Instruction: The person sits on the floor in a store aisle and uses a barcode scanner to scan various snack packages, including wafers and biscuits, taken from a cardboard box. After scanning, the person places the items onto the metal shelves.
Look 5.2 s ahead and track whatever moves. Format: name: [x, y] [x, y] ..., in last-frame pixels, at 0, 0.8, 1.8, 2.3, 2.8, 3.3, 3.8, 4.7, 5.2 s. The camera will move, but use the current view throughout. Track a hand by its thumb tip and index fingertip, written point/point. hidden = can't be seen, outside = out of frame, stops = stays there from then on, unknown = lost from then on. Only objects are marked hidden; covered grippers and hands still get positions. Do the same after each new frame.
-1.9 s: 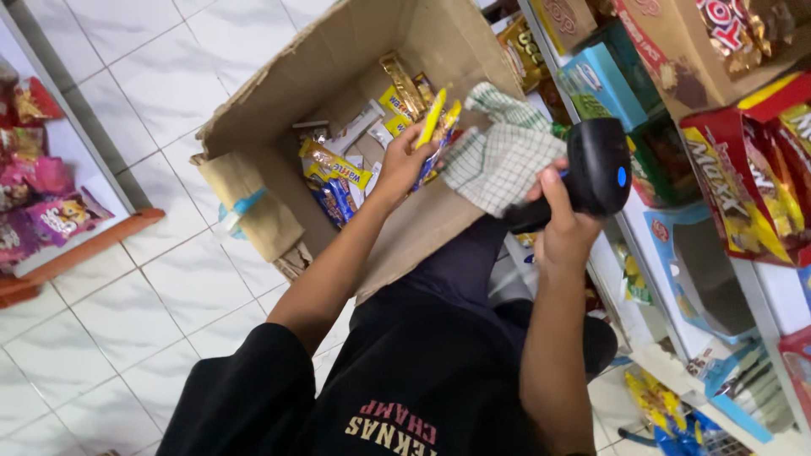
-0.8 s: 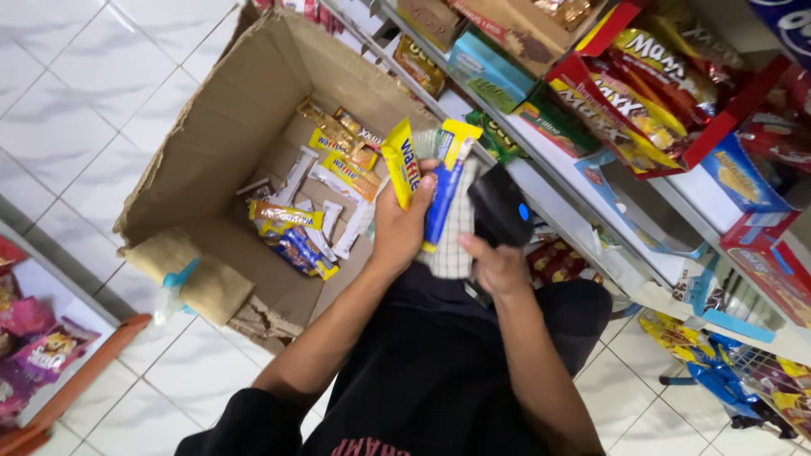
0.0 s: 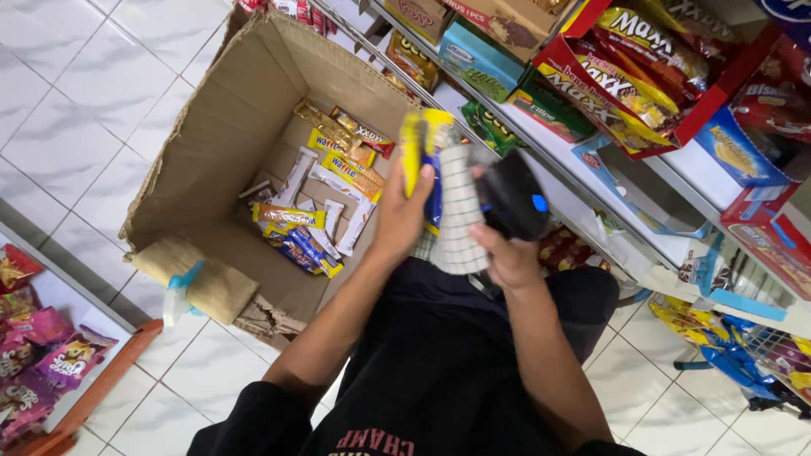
black barcode scanner: [513, 196] [483, 199] [509, 183] [532, 209] [551, 206] [527, 231] [532, 223] [613, 257] [579, 239]
green and white checkered cloth: [459, 213] [440, 223] [458, 158] stops
yellow Waffle wafer bar: [412, 152] [444, 157] [444, 182] [448, 178] [444, 173] [437, 169] [444, 174] [465, 180] [501, 192]
blue Blastoz snack bar: [433, 177] [432, 172] [417, 170] [445, 217] [459, 212] [458, 210] [468, 215] [525, 211] [504, 248]
left hand: [429, 168]/[426, 138] [442, 186]/[444, 171] [443, 192]/[441, 161] [459, 197]/[455, 182] [467, 185]/[463, 171] [460, 180]/[454, 165] [463, 176]/[460, 163] [464, 185]/[479, 175] [517, 239]/[517, 211]
right hand: [470, 230]/[484, 173] [452, 223]/[466, 195] [479, 194]/[490, 187] [492, 219]/[509, 200] [517, 219]/[524, 206] [500, 249]/[500, 239] [495, 232]/[505, 221] [565, 252]/[586, 240] [535, 244]/[547, 229]

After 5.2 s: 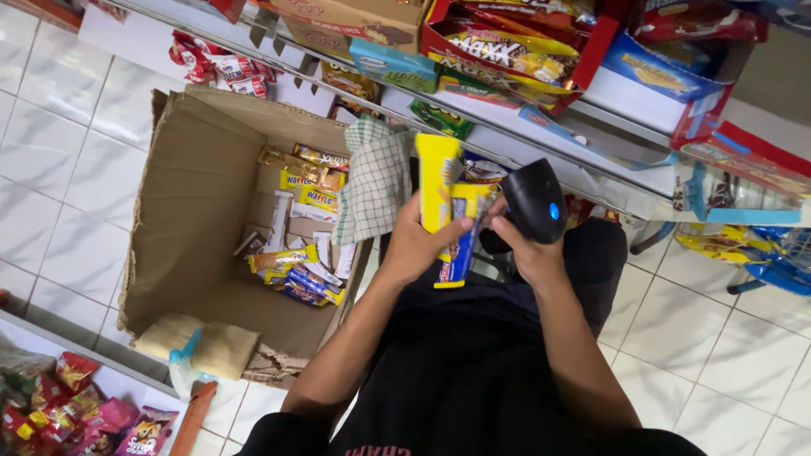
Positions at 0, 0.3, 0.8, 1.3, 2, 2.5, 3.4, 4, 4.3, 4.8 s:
black barcode scanner: [533, 201] [531, 196] [528, 198] [510, 246] [512, 253] [533, 206] [514, 255] stops
yellow Waffle wafer bar: [436, 184] [454, 191] [458, 194] [437, 187] [443, 191] [458, 197] [444, 191] stops
blue Blastoz snack bar: [459, 237] [462, 247] [455, 246] [444, 222] [441, 235] [464, 242] [459, 222] stops
left hand: [468, 224]/[461, 196] [477, 235]/[473, 210] [470, 237]/[467, 213] [449, 227]/[442, 203] [454, 232]/[446, 212] [476, 237]/[479, 223] [460, 228]/[457, 219] stops
right hand: [492, 221]/[498, 202] [493, 217]/[509, 191] [492, 220]/[502, 197] [515, 279]/[516, 228] [515, 286]/[522, 234] [495, 227]/[507, 206] [517, 290]/[532, 231] [521, 294]/[530, 233] [522, 292]/[529, 233] [516, 288]/[518, 244]

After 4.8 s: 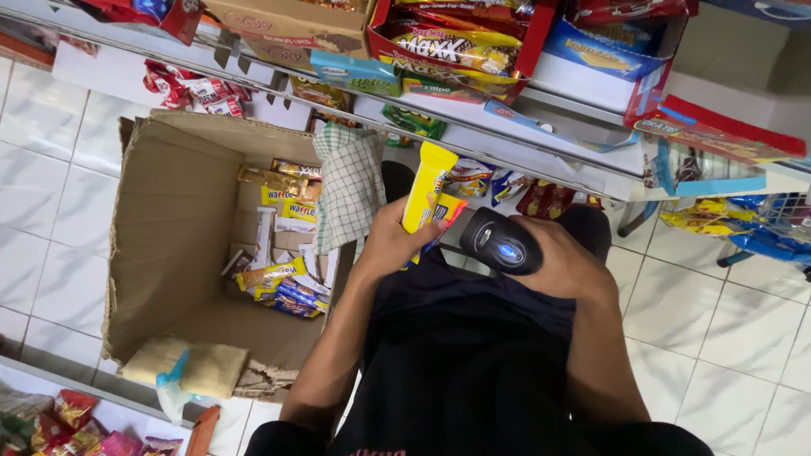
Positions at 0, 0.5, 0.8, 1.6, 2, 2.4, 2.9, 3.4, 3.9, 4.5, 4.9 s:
black barcode scanner: [499, 242] [498, 239] [502, 244] [563, 192] [584, 173] [573, 22] outside outside outside outside outside
yellow Waffle wafer bar: [427, 189] [428, 190] [430, 190] [486, 287] [482, 226] [385, 57] outside outside outside outside outside
blue Blastoz snack bar: [445, 215] [446, 212] [448, 214] [502, 173] [526, 106] outside outside outside stops
left hand: [444, 226]/[436, 218] [443, 226]/[438, 216] [444, 228]/[440, 214] [487, 261]/[505, 243] [501, 238]/[499, 205] [457, 92]/[432, 29] outside [498, 18]/outside [752, 164]/outside outside outside
right hand: [503, 278]/[502, 233] [503, 269]/[498, 230] [508, 277]/[503, 232] [517, 225]/[535, 184] [519, 196]/[541, 163] [482, 86]/[507, 3] [471, 33]/outside [602, 41]/outside outside outside outside

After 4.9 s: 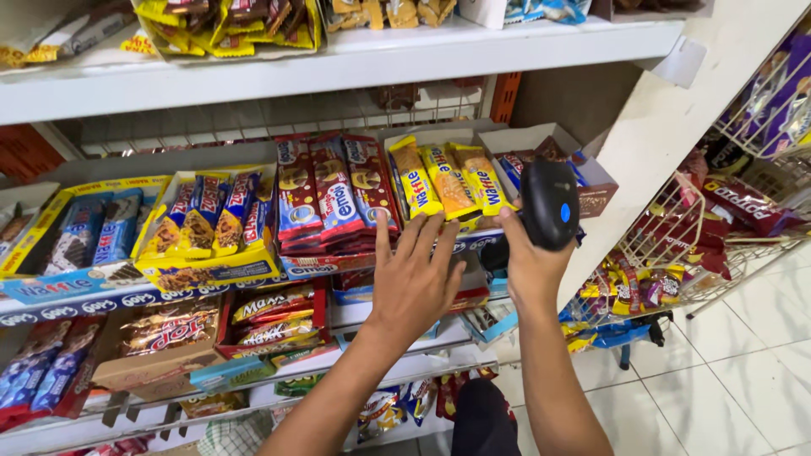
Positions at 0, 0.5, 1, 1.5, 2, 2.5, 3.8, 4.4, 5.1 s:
black barcode scanner: [549, 204] [515, 250] [299, 403] outside outside outside outside [176, 439] outside
green and white checkered cloth: [236, 434] [236, 434] [236, 434] [236, 434] [236, 434] [236, 434] [236, 434] outside outside
yellow Waffle wafer bar: [483, 181] [469, 167] hidden hidden hidden hidden hidden hidden hidden
left hand: [462, 265]/[451, 223] [449, 288]/[453, 261] [225, 440]/[226, 438] outside outside outside outside outside outside
right hand: [503, 212]/[520, 199] [474, 249]/[490, 230] [275, 429]/[274, 412] outside outside outside outside outside/[179, 436] outside

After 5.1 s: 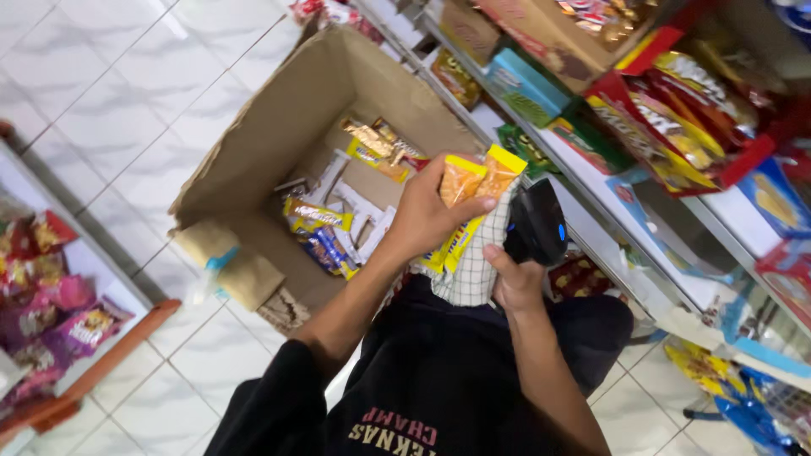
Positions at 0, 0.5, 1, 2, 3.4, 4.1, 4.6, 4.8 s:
black barcode scanner: [537, 222] [591, 258] [610, 271] [555, 279] [571, 272] [632, 257] [593, 254] [581, 238]
green and white checkered cloth: [474, 260] [552, 280] [577, 276] [570, 247] [534, 307] [558, 263] [536, 240] [512, 217]
yellow and orange Waffle bar: [454, 196] [511, 238] [526, 254] [527, 218] [496, 194] [466, 205] [442, 172] [400, 140]
yellow and orange Waffle bar: [484, 200] [539, 242] [554, 257] [517, 290] [522, 259] [475, 260] [456, 234] [435, 207]
left hand: [490, 203]/[475, 168] [548, 239]/[540, 223] [557, 257]/[550, 247] [538, 223]/[545, 213] [530, 227]/[521, 205] [485, 231]/[488, 225] [471, 205]/[468, 203] [440, 175]/[437, 172]
right hand: [487, 250]/[512, 200] [542, 275]/[567, 232] [558, 278]/[593, 247] [527, 293]/[541, 272] [528, 290]/[554, 253] [580, 277]/[593, 240] [542, 251]/[569, 240] [533, 234]/[552, 228]

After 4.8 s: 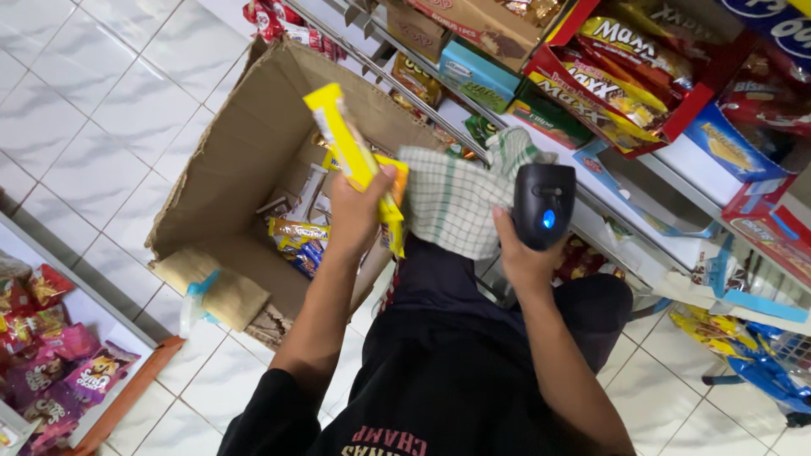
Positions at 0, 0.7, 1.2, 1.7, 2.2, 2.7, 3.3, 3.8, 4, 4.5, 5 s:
black barcode scanner: [544, 205] [493, 212] [575, 245] [600, 245] [620, 241] [574, 263] [556, 265] [556, 269] [581, 249] [576, 245] [660, 280]
green and white checkered cloth: [459, 196] [472, 176] stops
yellow and orange Waffle bar: [347, 146] [414, 166] [507, 203] [518, 214] [535, 243] [507, 216] [505, 229] [504, 234] [507, 225] [516, 206] [576, 209]
yellow and orange Waffle bar: [394, 203] [457, 212] [544, 220] [532, 253] [539, 261] [511, 237] [499, 248] [498, 251] [505, 251] [541, 232] [598, 243]
left hand: [391, 171]/[390, 169] [450, 173]/[452, 167] [529, 223]/[533, 207] [540, 253]/[540, 232] [544, 265]/[543, 254] [515, 239]/[510, 233] [510, 254]/[510, 240] [509, 258]/[509, 246] [518, 247]/[520, 232] [543, 237]/[543, 225] [619, 259]/[619, 240]
right hand: [496, 211]/[515, 201] [463, 238]/[472, 207] [532, 255]/[562, 233] [560, 251]/[577, 234] [578, 240]/[598, 228] [557, 286]/[568, 269] [554, 288]/[559, 264] [552, 292]/[560, 268] [555, 268]/[569, 252] [538, 263]/[558, 243] [623, 296]/[624, 268]

